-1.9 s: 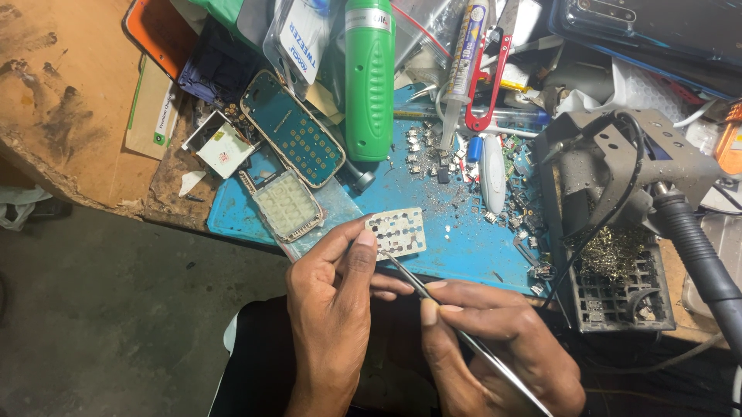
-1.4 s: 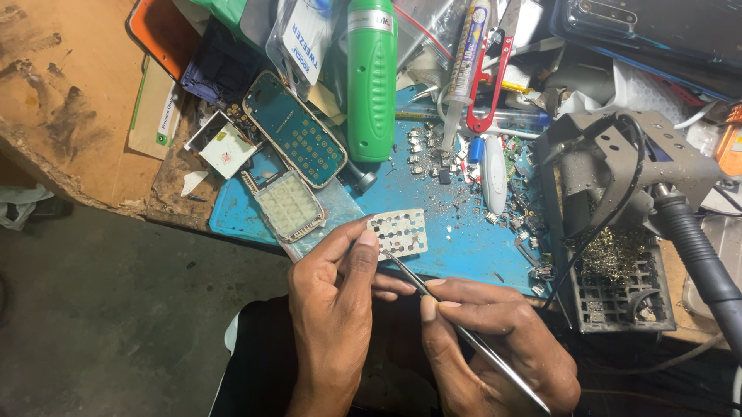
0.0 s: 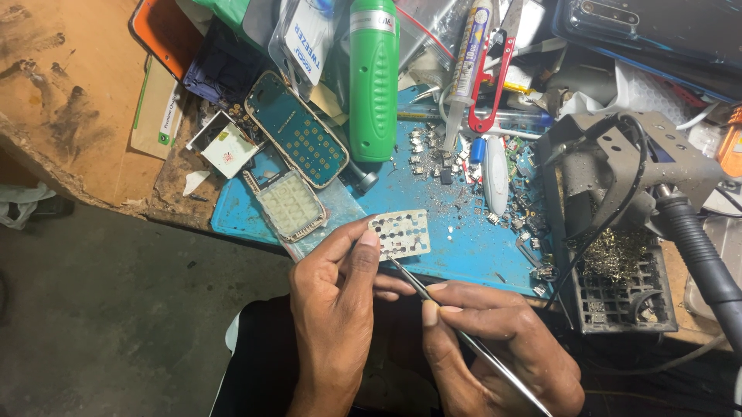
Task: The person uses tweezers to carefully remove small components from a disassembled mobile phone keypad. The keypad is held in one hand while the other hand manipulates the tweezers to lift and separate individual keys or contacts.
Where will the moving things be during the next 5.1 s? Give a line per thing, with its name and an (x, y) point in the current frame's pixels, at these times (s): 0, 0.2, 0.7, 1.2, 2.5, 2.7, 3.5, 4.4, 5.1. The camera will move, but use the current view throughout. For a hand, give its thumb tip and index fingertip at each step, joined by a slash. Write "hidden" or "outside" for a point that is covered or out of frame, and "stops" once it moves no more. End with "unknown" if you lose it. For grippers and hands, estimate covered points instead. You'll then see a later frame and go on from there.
metal tweezers: (468, 337) (468, 337) (469, 335) (467, 333) (462, 333) (466, 332) (466, 323) (466, 320) (474, 319)
left hand: (373, 231)/(389, 222) (372, 230)/(389, 221) (372, 232)/(388, 222) (371, 231)/(388, 223) (368, 237)/(387, 224) (368, 237)/(387, 225) (380, 250)/(400, 230) stops
right hand: (427, 307)/(450, 311) (428, 307)/(448, 310) (429, 305)/(449, 310) (427, 302)/(447, 308) (422, 306)/(442, 309) (430, 306)/(450, 310) (430, 297)/(449, 302) (431, 294)/(450, 299) (435, 288)/(454, 297)

